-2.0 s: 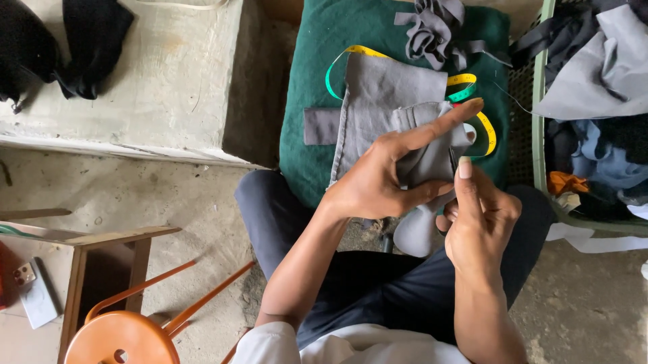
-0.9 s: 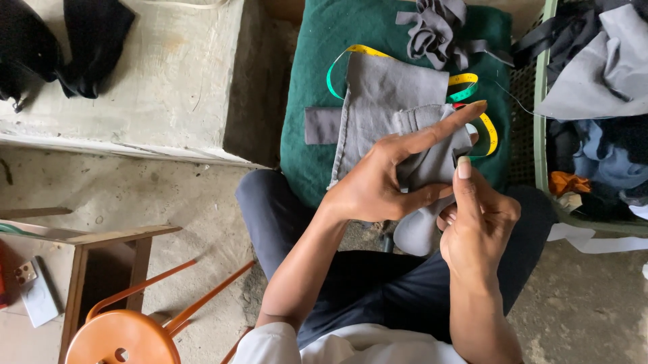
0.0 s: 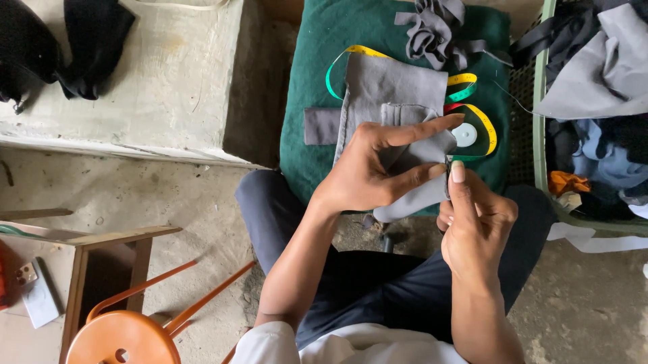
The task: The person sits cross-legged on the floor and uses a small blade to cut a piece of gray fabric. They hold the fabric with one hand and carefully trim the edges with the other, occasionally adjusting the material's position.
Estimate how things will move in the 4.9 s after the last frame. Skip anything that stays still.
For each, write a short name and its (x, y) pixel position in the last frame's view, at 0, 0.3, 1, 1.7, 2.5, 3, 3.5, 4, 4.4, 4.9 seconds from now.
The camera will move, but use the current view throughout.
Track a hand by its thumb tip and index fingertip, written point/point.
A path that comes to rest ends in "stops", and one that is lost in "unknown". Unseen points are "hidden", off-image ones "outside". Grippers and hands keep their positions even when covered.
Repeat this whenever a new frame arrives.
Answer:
gray fabric piece: (417, 160) (416, 159) (414, 163) (414, 166) (416, 167) (415, 169) (413, 171) (413, 171) (405, 165) (404, 167)
small black thread snips: (449, 177) (448, 180) (444, 184) (444, 181) (445, 181) (445, 184) (443, 187) (443, 184) (436, 185) (459, 170)
left hand: (441, 170)/(457, 121) (442, 176)/(462, 122) (439, 178)/(460, 123) (432, 182)/(462, 135) (441, 187)/(462, 132) (440, 190)/(458, 119) (437, 191)/(457, 121) (439, 189)/(460, 125) (429, 172)/(437, 161) (428, 179)/(452, 143)
right hand: (456, 169)/(434, 189) (454, 171)/(434, 188) (449, 169)/(447, 213) (450, 169)/(439, 204) (451, 171)/(437, 198) (450, 171)/(444, 217) (448, 174)/(444, 216) (448, 172)/(433, 203) (443, 176)/(435, 209) (448, 173)/(451, 184)

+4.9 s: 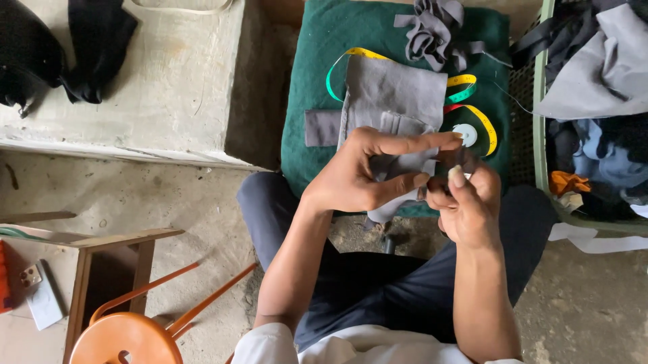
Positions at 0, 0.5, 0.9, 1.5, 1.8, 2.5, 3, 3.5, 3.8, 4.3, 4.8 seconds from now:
small black thread snips: (462, 169) (475, 171) (506, 184) (523, 170) (510, 162) (521, 147) (503, 173) (484, 184) (484, 182) (481, 186) (478, 182)
left hand: (431, 178)/(455, 142) (429, 182)/(448, 138) (429, 193)/(452, 135) (426, 194)/(435, 155) (433, 190)/(441, 170) (448, 180)/(473, 170) (439, 183)/(472, 143) (439, 186)/(479, 145) (444, 186)/(479, 145) (437, 184)/(476, 139) (441, 184)/(484, 140)
right hand: (451, 172)/(454, 183) (450, 169)/(447, 179) (449, 189)/(449, 198) (466, 178)/(474, 191) (463, 173)/(469, 183) (475, 150)/(482, 165) (502, 167)/(495, 200) (471, 174)/(478, 207) (469, 172)/(487, 211) (470, 174)/(471, 197) (467, 169)/(475, 205)

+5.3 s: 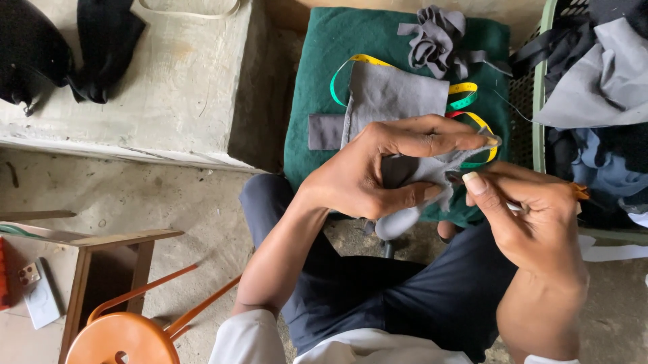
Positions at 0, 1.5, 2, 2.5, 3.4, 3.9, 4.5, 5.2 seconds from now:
small black thread snips: (480, 190) (473, 187) (474, 185) (475, 186) (473, 185) (469, 183) (470, 183) (527, 175)
left hand: (438, 187)/(483, 144) (443, 192)/(485, 146) (448, 194)/(489, 154) (447, 197)/(492, 139) (447, 196)/(492, 138) (448, 198)/(490, 144) (450, 196)/(495, 139) (439, 195)/(483, 136)
right hand: (472, 177)/(476, 211) (464, 176)/(483, 219) (462, 175)/(469, 215) (466, 178)/(467, 214) (463, 176)/(464, 217) (459, 176)/(465, 215) (463, 172)/(464, 212) (499, 175)/(497, 155)

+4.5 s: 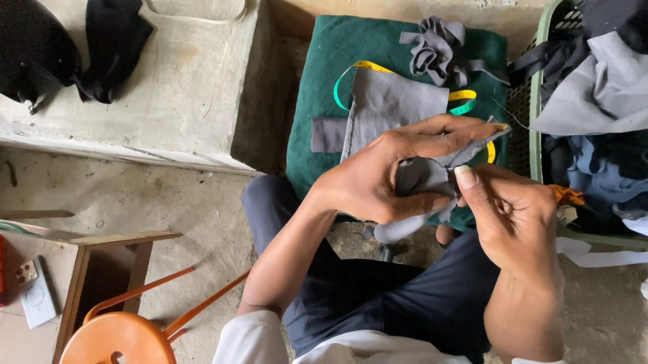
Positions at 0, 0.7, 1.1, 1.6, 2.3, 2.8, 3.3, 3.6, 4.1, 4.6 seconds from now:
gray fabric piece: (421, 179) (413, 177) (410, 176) (381, 156) (373, 160) (381, 163) (417, 156) (415, 152) (380, 162) (387, 154)
small black thread snips: (470, 184) (524, 177) (513, 152) (512, 192) (448, 197) (489, 150) (554, 122) (551, 116) (453, 140) (441, 112)
left hand: (451, 196)/(495, 140) (440, 195)/(483, 138) (436, 189)/(478, 137) (397, 127)/(414, 83) (398, 130)/(402, 94) (368, 140)/(358, 87) (348, 125)/(354, 121) (331, 96)/(335, 111) (339, 95)/(334, 99) (389, 118)/(387, 89)
right hand: (463, 173)/(464, 212) (497, 177)/(495, 158) (463, 151)/(470, 141) (468, 196)/(475, 192) (415, 205)/(415, 183) (458, 149)/(462, 156) (511, 119)/(518, 131) (514, 121)/(518, 128) (430, 149)/(432, 151) (421, 124)/(419, 118)

